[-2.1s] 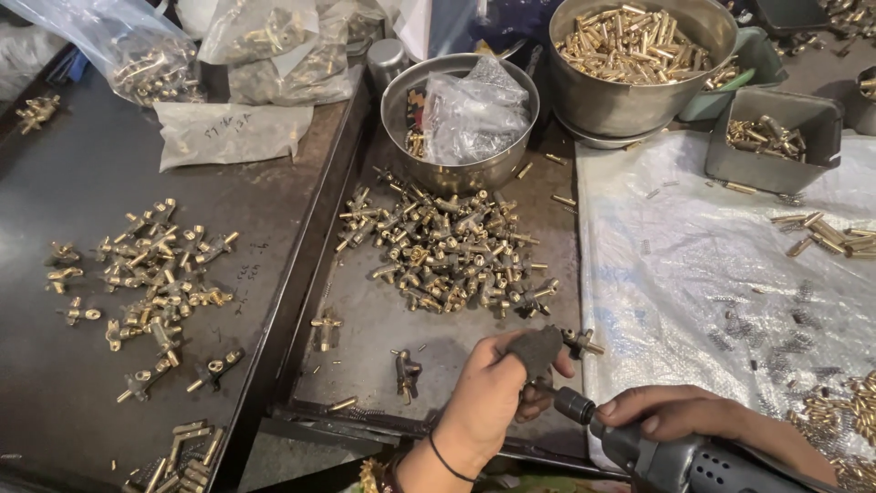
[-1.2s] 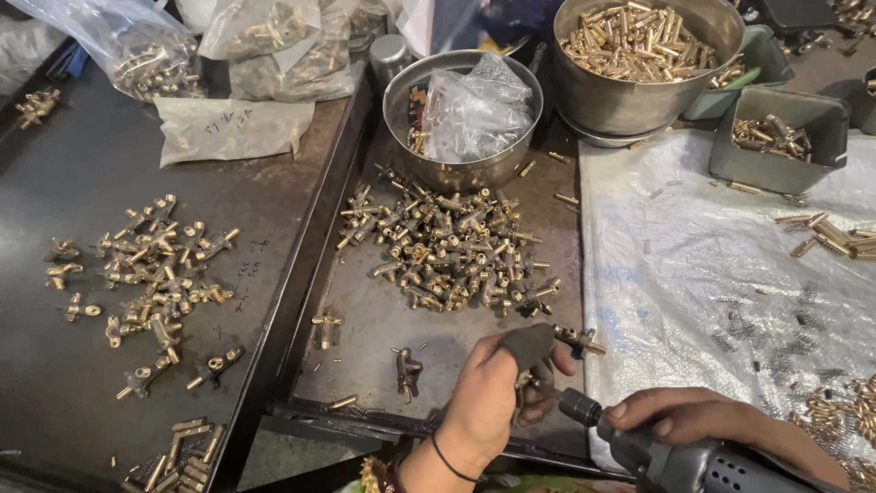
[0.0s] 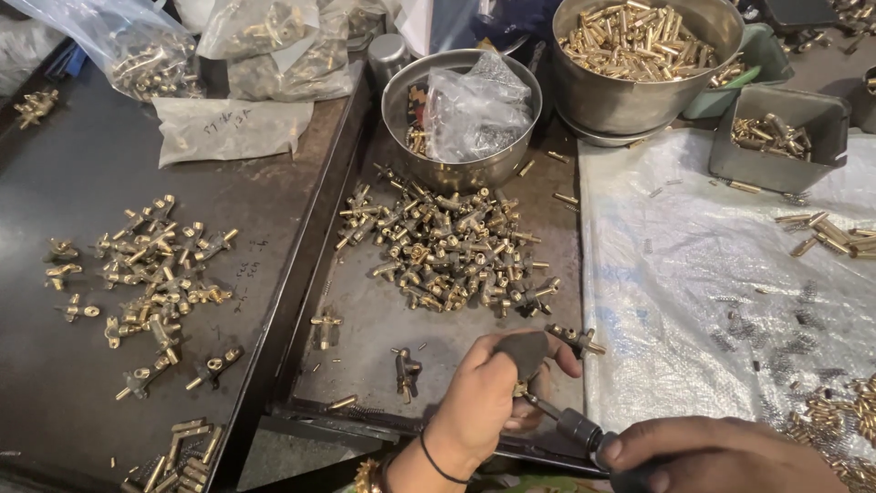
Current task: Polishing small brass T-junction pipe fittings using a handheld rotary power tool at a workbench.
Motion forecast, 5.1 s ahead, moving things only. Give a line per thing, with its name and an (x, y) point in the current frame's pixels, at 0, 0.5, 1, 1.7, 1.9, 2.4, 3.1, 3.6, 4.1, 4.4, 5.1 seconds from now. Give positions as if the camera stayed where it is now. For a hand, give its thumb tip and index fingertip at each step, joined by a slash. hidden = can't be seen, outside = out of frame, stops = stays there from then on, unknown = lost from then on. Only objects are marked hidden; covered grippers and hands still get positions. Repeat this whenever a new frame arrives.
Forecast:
gray and black rotary power tool: (657, 477) (693, 481) (704, 477) (705, 478) (706, 479) (684, 482) (685, 486) (685, 481) (706, 466) stops
left hand: (536, 342)/(566, 373) (530, 338)/(562, 380) (518, 328)/(544, 382) (521, 352)/(559, 365) (523, 354)/(558, 365) (533, 358)/(562, 375) (530, 362)/(565, 378) (540, 367)/(570, 388) (516, 333)/(548, 367) (509, 321)/(546, 364) (512, 329)/(546, 364)
right hand: outside/(666, 484) (706, 490)/(669, 470) (710, 463)/(690, 453) (707, 472)/(668, 463) (736, 472)/(689, 455) (716, 491)/(674, 467) outside/(675, 469) (721, 491)/(665, 469) (700, 451)/(677, 433) (720, 449)/(660, 430) (704, 453)/(671, 425)

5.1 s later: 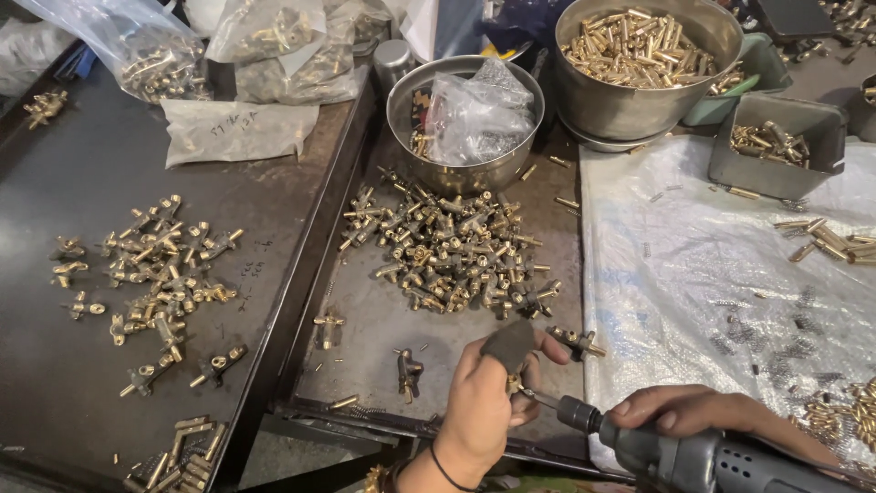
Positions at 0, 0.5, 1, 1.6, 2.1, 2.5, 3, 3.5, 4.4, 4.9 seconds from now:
gray and black rotary power tool: (705, 461) (705, 467) (706, 470) (685, 455) (680, 444) (681, 433) (697, 350) (694, 343) (841, 341) (804, 333)
brass T-junction fitting: (515, 385) (516, 395) (522, 400) (445, 373) (223, 285) (239, 285) (238, 278) (253, 278) stops
brass T-junction fitting: (580, 344) (580, 344) (580, 344) (580, 344) (580, 344) (580, 344) (580, 344) (580, 344) (577, 324) (584, 272)
left hand: (514, 329)/(547, 364) (526, 350)/(553, 366) (541, 355)/(566, 381) (439, 359)/(466, 340) (264, 305)/(240, 288) (276, 314)/(259, 291) (270, 317)/(251, 286) (388, 406)/(397, 364) (575, 342)/(592, 324) (580, 258)/(604, 293)
right hand: (704, 454)/(672, 425) (687, 444)/(671, 439) (686, 450)/(659, 445) (650, 442)/(630, 408) (608, 455)/(617, 397) (601, 438)/(600, 391) (639, 359)/(634, 358) (642, 350)/(627, 340) (796, 364)/(788, 301) (721, 367)/(733, 297)

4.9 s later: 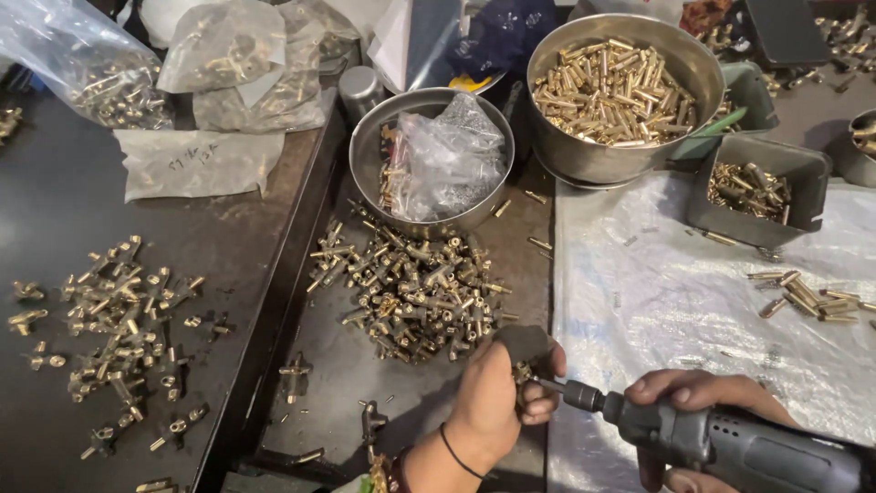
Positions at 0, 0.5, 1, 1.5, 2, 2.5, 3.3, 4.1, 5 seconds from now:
gray and black rotary power tool: (746, 445) (734, 473) outside (674, 472) (669, 477) outside outside outside (614, 376)
brass T-junction fitting: (524, 373) (525, 375) (512, 405) (509, 397) (506, 390) (504, 382) (509, 389) (512, 370) (496, 355)
left hand: (531, 332)/(554, 372) (523, 330)/(549, 358) (507, 347)/(534, 373) outside/(661, 424) (572, 415)/(595, 397) (502, 330)/(532, 369) (505, 340)/(533, 362) (503, 323)/(527, 342) (630, 449)/(619, 351)
right hand: (663, 469)/(679, 396) (736, 455)/(684, 420) (681, 483)/(659, 469) (602, 470)/(605, 403) (590, 474)/(601, 419) outside/(631, 439) outside/(638, 440) (616, 476)/(640, 418) (592, 411)/(588, 385)

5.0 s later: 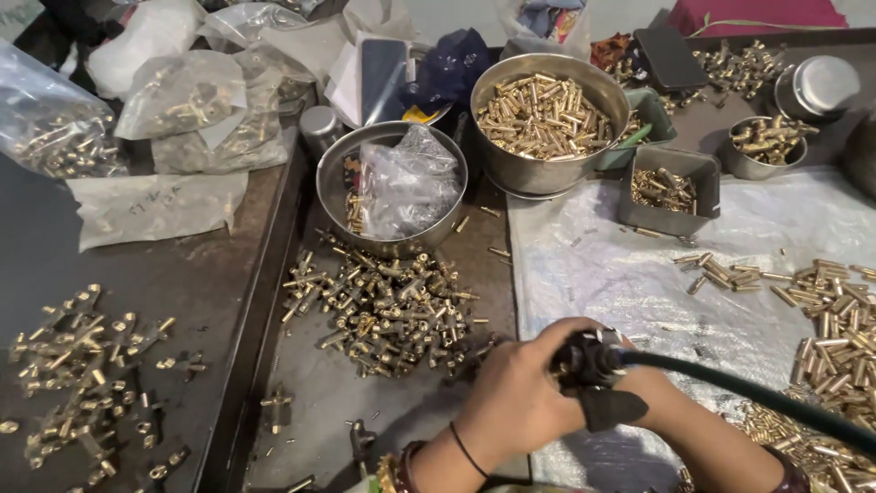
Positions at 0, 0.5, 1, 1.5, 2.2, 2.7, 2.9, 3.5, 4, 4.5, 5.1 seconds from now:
gray and black rotary power tool: (589, 360) (656, 387) (632, 377) (641, 417) outside outside outside outside (644, 411) (645, 407) (638, 393)
brass T-junction fitting: (486, 353) (479, 347) (476, 354) (477, 350) (482, 365) (479, 371) (480, 373) (475, 378) stops
left hand: (618, 411)/(596, 332) (459, 315)/(488, 326) (465, 314)/(495, 334) (465, 322)/(498, 341) (482, 344)/(500, 369) (477, 347)/(498, 371) (479, 348)/(498, 371) (472, 354)/(497, 372) (465, 331)/(495, 363) (462, 332)/(488, 355) (465, 337)/(487, 351)
right hand: (570, 399)/(563, 377) (560, 405)/(563, 341) (548, 400)/(555, 343) (551, 430)/(556, 379) outside/(517, 462) (554, 492)/(514, 463) (552, 491)/(513, 464) (551, 492)/(522, 464) (562, 438)/(566, 379) (572, 432)/(574, 370) (577, 418)/(570, 362)

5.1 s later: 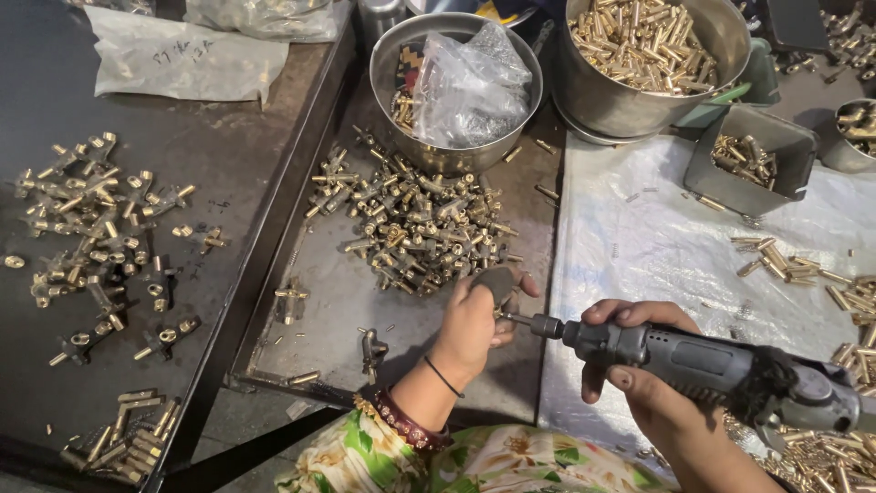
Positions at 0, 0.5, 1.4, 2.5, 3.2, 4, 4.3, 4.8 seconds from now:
gray and black rotary power tool: (698, 364) (687, 357) (712, 352) (736, 358) (716, 353) (717, 350) (719, 351) (710, 271)
brass T-junction fitting: (498, 312) (418, 261) (192, 209) (192, 209) (192, 209) (192, 209) (192, 209) hidden
brass T-junction fitting: hidden (519, 290) (519, 290) (528, 268) (508, 290) (510, 298) (500, 306) (183, 174)
left hand: (506, 272)/(526, 292) (409, 265)/(419, 279) (519, 267)/(522, 268) (522, 299)/(529, 295) (506, 251)/(526, 284) (514, 257)/(544, 279) (500, 276)/(530, 286) (505, 230)/(506, 215)
right hand: (622, 375)/(625, 319) (612, 365)/(616, 316) (629, 342)/(642, 293) (660, 350)/(682, 298) (635, 358)/(648, 295) (653, 366)/(655, 301) (650, 363)/(649, 305) (637, 268)/(652, 225)

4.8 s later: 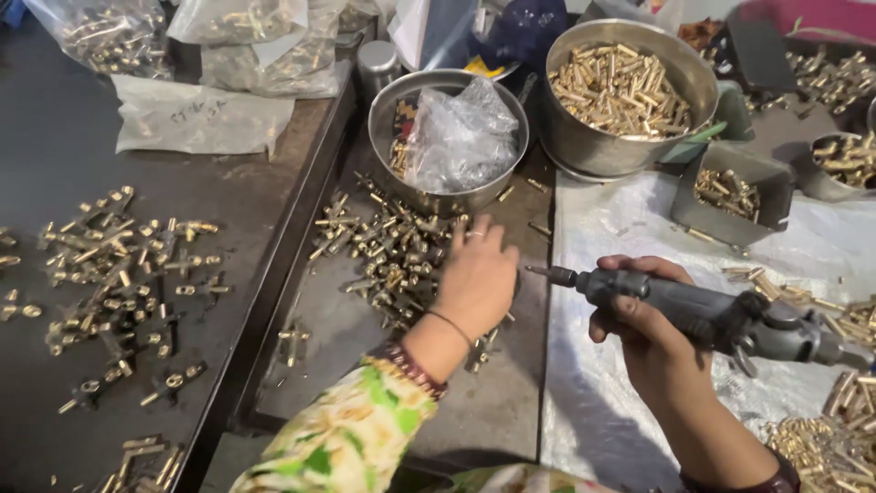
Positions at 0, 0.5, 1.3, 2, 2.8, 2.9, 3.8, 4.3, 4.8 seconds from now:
gray and black rotary power tool: (698, 312) (687, 298) (685, 346) (666, 336) (690, 369) (681, 381) (660, 437) (658, 434) (625, 369)
brass T-junction fitting: hidden (494, 249) (484, 296) (477, 305) (484, 309) (482, 304) (489, 325) (492, 319) (601, 392)
left hand: (502, 272)/(502, 257) (467, 249)/(487, 229) (481, 253)/(507, 289) (453, 266)/(490, 274) (460, 267)/(491, 280) (456, 262)/(491, 279) (475, 276)/(506, 284) (481, 282)/(511, 291) (644, 429)/(632, 319)
right hand: (628, 309)/(640, 267) (628, 298)/(636, 257) (613, 360)/(617, 301) (624, 335)/(612, 299) (620, 372)/(621, 317) (609, 386)/(618, 327) (562, 421)/(592, 383) (565, 421)/(592, 385) (578, 395)/(579, 352)

